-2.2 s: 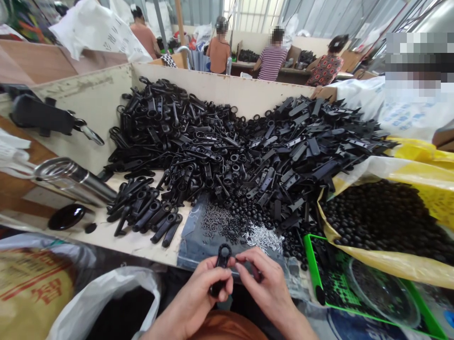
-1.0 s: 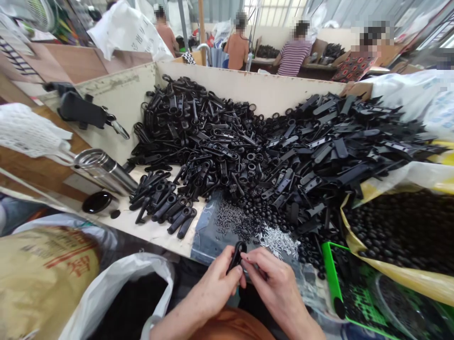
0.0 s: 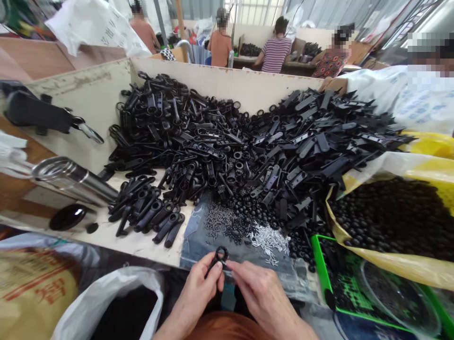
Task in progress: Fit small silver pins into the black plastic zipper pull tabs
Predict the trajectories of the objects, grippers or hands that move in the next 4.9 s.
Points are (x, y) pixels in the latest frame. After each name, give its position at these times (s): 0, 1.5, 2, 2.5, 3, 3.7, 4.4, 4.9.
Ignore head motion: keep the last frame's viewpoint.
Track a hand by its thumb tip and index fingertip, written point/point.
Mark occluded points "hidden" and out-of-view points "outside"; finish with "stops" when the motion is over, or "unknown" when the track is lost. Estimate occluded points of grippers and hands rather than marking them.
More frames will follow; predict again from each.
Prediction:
black ring-ended pull tab: (219, 260) hidden (222, 246) (211, 237) (212, 234) (204, 238) hidden hidden
flat black plastic cover strip: hidden hidden hidden (235, 230) (222, 242) (204, 246) hidden hidden
thin metal pick tool: hidden hidden hidden hidden hidden hidden (246, 166) (244, 178)
right hand: (237, 272)/(224, 267) (292, 239)/(282, 239) (283, 205)/(277, 202) (251, 229)/(251, 232) (230, 245)/(229, 249) (230, 249)/(233, 257) (245, 185)/(245, 181) (269, 199)/(265, 197)

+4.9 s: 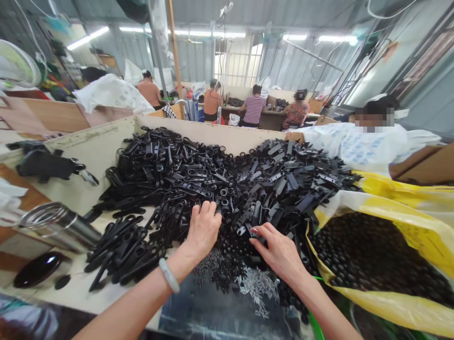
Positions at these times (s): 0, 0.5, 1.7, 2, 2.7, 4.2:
thin metal pick tool: (230, 216) (228, 227) hidden hidden hidden hidden
left hand: (219, 221)/(224, 224) (202, 194)/(203, 206) (201, 315)/(208, 322) outside/(215, 330) outside outside
right hand: (253, 237)/(250, 235) (233, 232)/(230, 233) (209, 324)/(205, 302) outside/(206, 321) outside/(201, 339) (205, 328)/(195, 317)

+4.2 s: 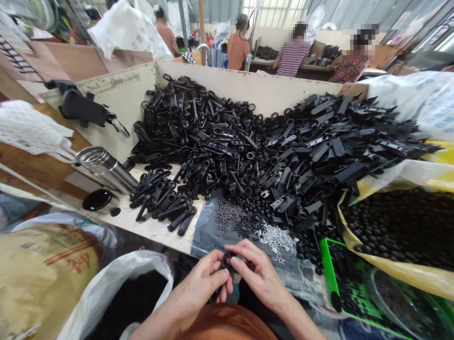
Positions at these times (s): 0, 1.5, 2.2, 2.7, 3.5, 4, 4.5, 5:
black ring-ended pull tab: (223, 268) (211, 231) (211, 229) (214, 254) (213, 245) (206, 246) (206, 251) (212, 253)
thin metal pick tool: hidden hidden hidden hidden hidden hidden (246, 231) (273, 251)
left hand: (236, 269)/(232, 265) (213, 232)/(213, 234) (214, 229)/(212, 235) (215, 251)/(220, 250) (218, 242)/(217, 250) (217, 243)/(213, 250) (221, 243)/(221, 250) (226, 244)/(226, 252)
right hand: (232, 257)/(222, 248) (237, 246)/(231, 248) (227, 235)/(224, 240) (222, 244)/(224, 255) (228, 245)/(223, 246) (258, 234)/(254, 238) (255, 239)/(251, 242) (265, 244)/(259, 247)

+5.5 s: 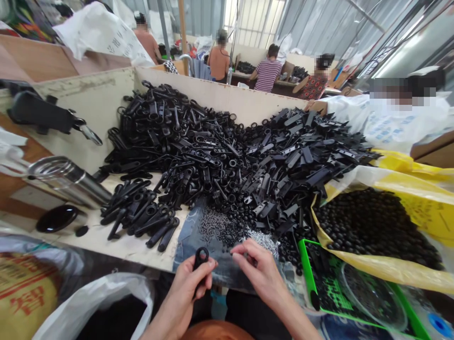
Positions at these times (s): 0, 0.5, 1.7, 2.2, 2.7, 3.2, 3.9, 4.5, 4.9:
black ring-ended pull tab: (199, 264) (198, 269) (213, 272) (217, 275) (217, 269) (216, 268) (210, 264) stops
left hand: (216, 258)/(214, 266) (218, 263)/(215, 271) (227, 269)/(222, 273) (225, 298)/(229, 271) (222, 292)/(231, 269) (225, 271)/(228, 271) (219, 262)/(221, 264) (217, 263)/(219, 270) (218, 262)/(219, 272)
right hand: (235, 251)/(231, 259) (222, 263)/(219, 271) (230, 271)/(227, 271) (230, 272)/(225, 270) (226, 269)/(222, 269) (225, 269)/(219, 273) (236, 271)/(224, 255) (234, 272)/(219, 266) (233, 271)/(219, 266)

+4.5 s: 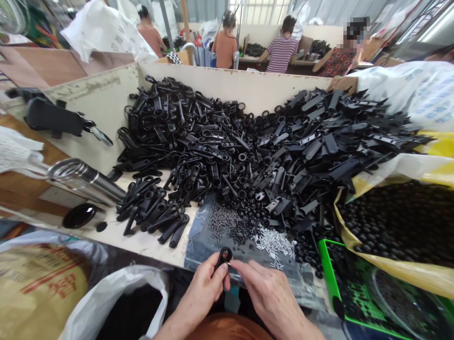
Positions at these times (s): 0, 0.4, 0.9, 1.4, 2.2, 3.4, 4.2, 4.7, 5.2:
black ring-ended pull tab: (222, 261) (222, 260) (223, 261) (220, 261) (214, 243) (225, 251) (225, 244) (187, 232) (160, 201)
flat black plastic cover strip: hidden hidden hidden hidden hidden (230, 263) (226, 251) (186, 237) hidden
left hand: (228, 261)/(231, 267) (229, 260)/(231, 270) (229, 260)/(229, 270) (230, 261)/(230, 266) (226, 240)/(223, 232) (226, 248)/(231, 235) (229, 249)/(232, 239) (193, 237)/(195, 227) (166, 215)/(166, 202)
right hand: (246, 272)/(230, 264) (245, 272)/(231, 264) (244, 272)/(232, 264) (236, 277)/(226, 266) (282, 207)/(288, 214) (230, 259)/(234, 270) (230, 255)/(232, 269) (252, 253)/(247, 253) (271, 222)/(266, 220)

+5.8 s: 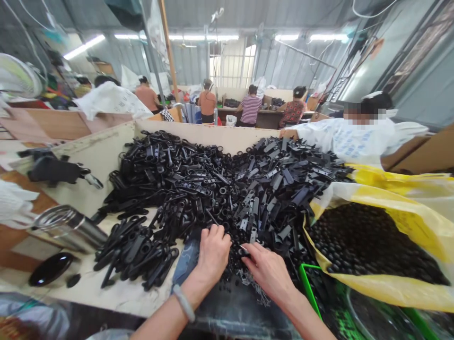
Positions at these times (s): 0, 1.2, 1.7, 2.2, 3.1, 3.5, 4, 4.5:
black ring-ended pull tab: hidden (218, 228) (214, 319) (217, 318) (205, 328) (205, 328) (204, 339) (191, 309)
thin metal pick tool: hidden (269, 233) hidden hidden (236, 298) (228, 294) hidden hidden
left hand: (227, 240)/(231, 243) (217, 213)/(223, 218) (217, 297)/(224, 292) (222, 320)/(222, 302) (215, 337)/(217, 305) (215, 334)/(218, 317) (215, 334)/(221, 323) (205, 310)/(205, 310)
right hand: (247, 256)/(241, 250) (251, 238)/(250, 227) (221, 303)/(220, 292) (224, 320)/(219, 311) (215, 307)/(214, 287) (214, 303)/(205, 304) (215, 321)/(206, 307) (229, 305)/(223, 297)

